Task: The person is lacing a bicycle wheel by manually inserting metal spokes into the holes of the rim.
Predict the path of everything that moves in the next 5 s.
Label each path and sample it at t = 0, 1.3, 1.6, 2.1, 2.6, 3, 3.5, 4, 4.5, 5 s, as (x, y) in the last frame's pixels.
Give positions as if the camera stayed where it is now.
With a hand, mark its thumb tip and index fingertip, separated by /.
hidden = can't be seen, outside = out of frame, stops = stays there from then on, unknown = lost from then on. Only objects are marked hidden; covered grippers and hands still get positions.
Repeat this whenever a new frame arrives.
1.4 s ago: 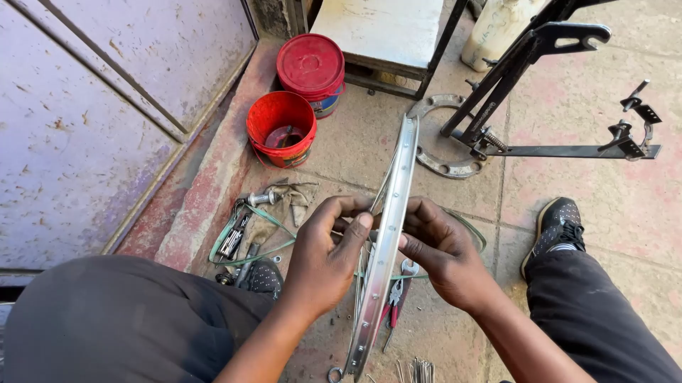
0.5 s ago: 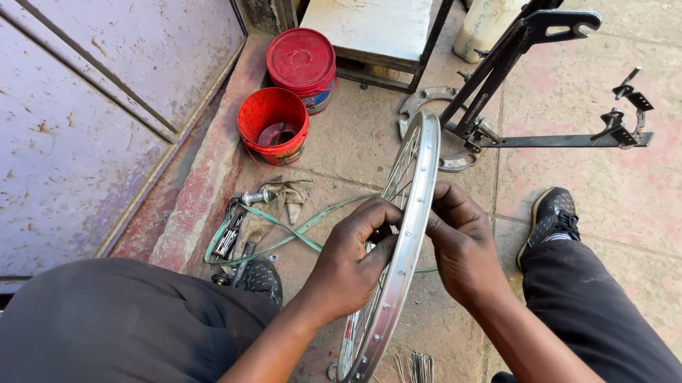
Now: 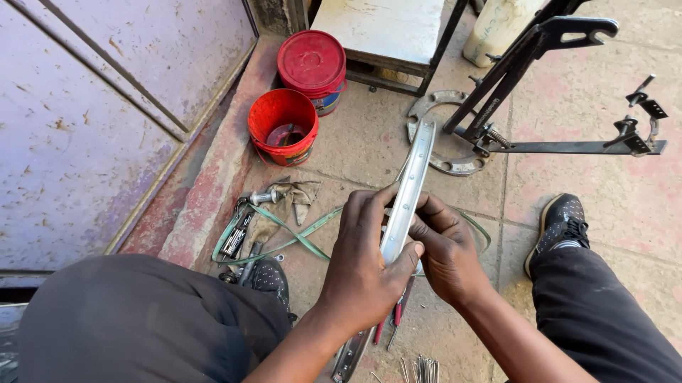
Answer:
silver spoked bicycle wheel: (390, 243) (407, 230) (400, 243) (403, 248) (401, 247) (403, 246) (405, 245) (403, 248) (397, 238) (396, 213)
left hand: (413, 251)/(400, 187) (414, 243)/(409, 205) (396, 233)/(415, 225) (411, 240)/(414, 239) (400, 246)/(399, 244) (401, 246)/(401, 243) (409, 249)/(406, 246) (407, 228)/(412, 228) (398, 225)/(405, 220) (388, 219)/(390, 225)
right hand: (407, 222)/(399, 202) (421, 241)/(406, 206) (414, 260)/(397, 252) (420, 220)/(426, 212) (418, 219)/(421, 212) (414, 219)/(420, 212) (415, 224)/(421, 214) (407, 218)/(412, 203) (408, 234)/(407, 205) (400, 299)/(398, 303)

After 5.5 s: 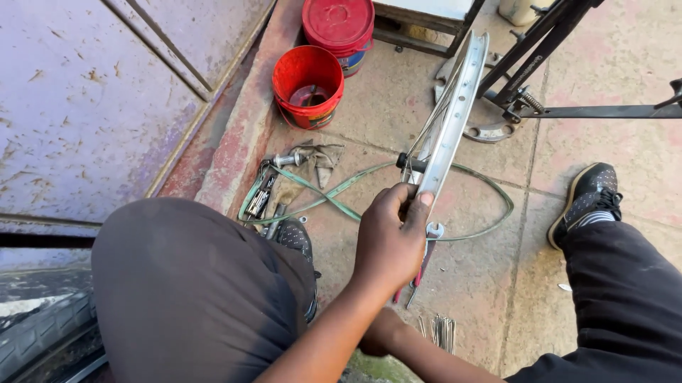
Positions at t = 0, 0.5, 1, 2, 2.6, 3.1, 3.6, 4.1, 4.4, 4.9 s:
silver spoked bicycle wheel: (426, 170) (427, 160) (444, 175) (418, 175) (426, 172) (428, 172) (428, 173) (427, 173) (425, 168) (423, 168)
round metal spoke wrench: (381, 316) (393, 315) (403, 315) (491, 169) (497, 159) (495, 156) (492, 153) (485, 155) (467, 146) (466, 143)
left hand: (425, 201)/(423, 208) (426, 243)/(425, 226) (418, 237)/(419, 206) (416, 152)/(430, 155) (431, 150)/(436, 139) (432, 152)/(434, 136) (431, 151)/(435, 136) (430, 151)/(434, 136) (423, 147)/(428, 133) (425, 148)/(432, 134)
right hand: (368, 337)/(356, 333) (358, 321)/(352, 319) (401, 298)/(399, 299) (464, 207)/(468, 162) (503, 155)/(473, 181) (488, 171)/(468, 145) (472, 188)/(468, 144) (466, 189)/(464, 146) (449, 169)/(454, 142) (446, 172)/(453, 135)

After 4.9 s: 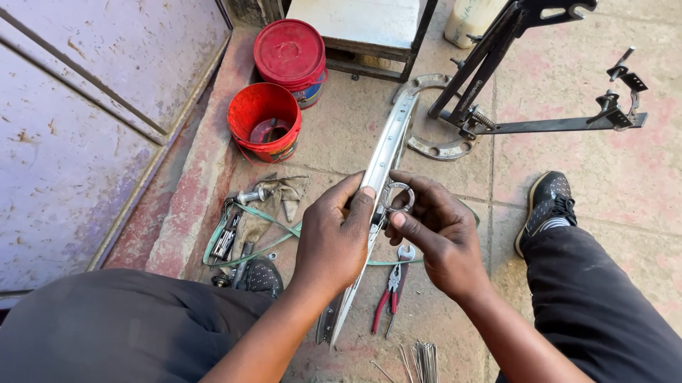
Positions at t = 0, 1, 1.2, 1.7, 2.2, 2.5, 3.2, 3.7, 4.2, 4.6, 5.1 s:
silver spoked bicycle wheel: (369, 215) (370, 217) (367, 217) (375, 219) (382, 220) (384, 219) (382, 220) (382, 222) (384, 222) (376, 228) (379, 230)
round metal spoke wrench: (399, 198) (392, 203) (390, 199) hidden hidden hidden hidden hidden hidden (417, 202) hidden
left hand: (366, 196)/(376, 177) (371, 198)/(378, 178) (369, 197)/(375, 174) (373, 196)/(382, 191) (383, 202)/(382, 181) (389, 207)/(386, 184) (385, 204)/(386, 182) (388, 206)/(397, 195) (389, 210)/(395, 185) (374, 217)/(383, 213) (383, 217)/(381, 211)
right hand: (394, 217)/(397, 176) (396, 207)/(383, 191) (386, 205)/(381, 187) (388, 195)/(398, 190) (385, 198)/(388, 192) (394, 205)/(386, 192) (394, 217)/(385, 198) (390, 236)/(388, 196) (403, 206)/(396, 196) (427, 198)/(420, 187) (395, 207)/(396, 197)

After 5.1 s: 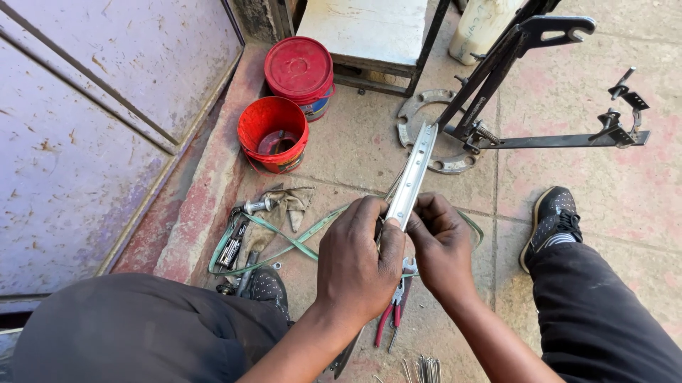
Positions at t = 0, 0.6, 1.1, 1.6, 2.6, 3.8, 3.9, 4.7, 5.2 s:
left hand: (391, 226)/(389, 221) (388, 215)/(386, 209) (393, 211)/(390, 200) (391, 205)/(390, 198) (399, 215)/(391, 213) (397, 216)/(390, 201) stops
right hand: (402, 216)/(403, 207) (406, 229)/(398, 211) (398, 239)/(401, 212) (393, 231)/(392, 216) (408, 216)/(401, 202) (426, 212)/(418, 206) (419, 216)/(416, 198) (409, 227)/(394, 213) (409, 227)/(394, 208)

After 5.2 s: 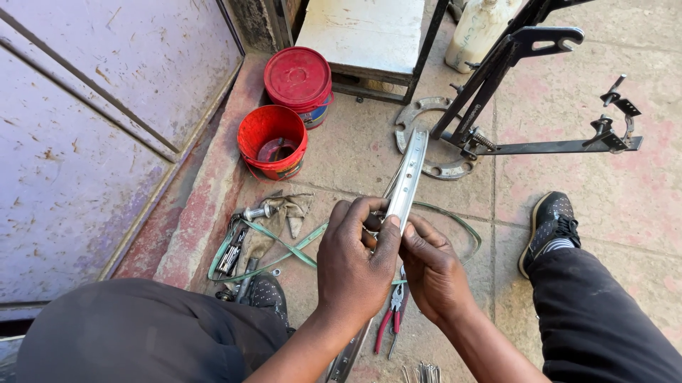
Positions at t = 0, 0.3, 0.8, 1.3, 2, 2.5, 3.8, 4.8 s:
left hand: (392, 222)/(387, 208) (397, 225)/(390, 217) (390, 221)/(386, 240) (394, 223)/(375, 226) (390, 227)/(382, 248) (380, 229)/(392, 226) (390, 217)/(385, 246) (393, 220)/(381, 250)
right hand: (405, 232)/(390, 213) (406, 227)/(389, 212) (388, 246)/(387, 218) (402, 226)/(400, 213) (402, 228)/(396, 219) (410, 219)/(393, 238) (387, 250)/(387, 213) (399, 237)/(380, 228)

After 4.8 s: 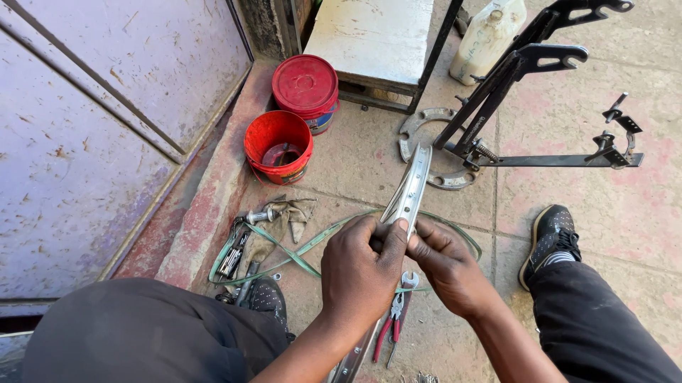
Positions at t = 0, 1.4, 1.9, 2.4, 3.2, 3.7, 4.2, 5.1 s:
silver spoked bicycle wheel: (386, 261) (402, 253) (409, 257) (404, 260) (402, 261) (400, 254) (405, 256) (399, 257)
left hand: (400, 225)/(388, 255) (404, 255)/(390, 270) (404, 280)/(400, 268) (390, 254)/(416, 240) (394, 259)/(409, 248) (418, 253)/(406, 209) (424, 259)/(414, 212) (424, 253)/(404, 223)
right hand: (405, 243)/(386, 233) (408, 249)/(400, 244) (439, 223)/(433, 213) (430, 225)/(425, 216) (423, 225)/(419, 218) (427, 224)/(409, 227) (416, 239)/(404, 219) (420, 230)/(420, 215)

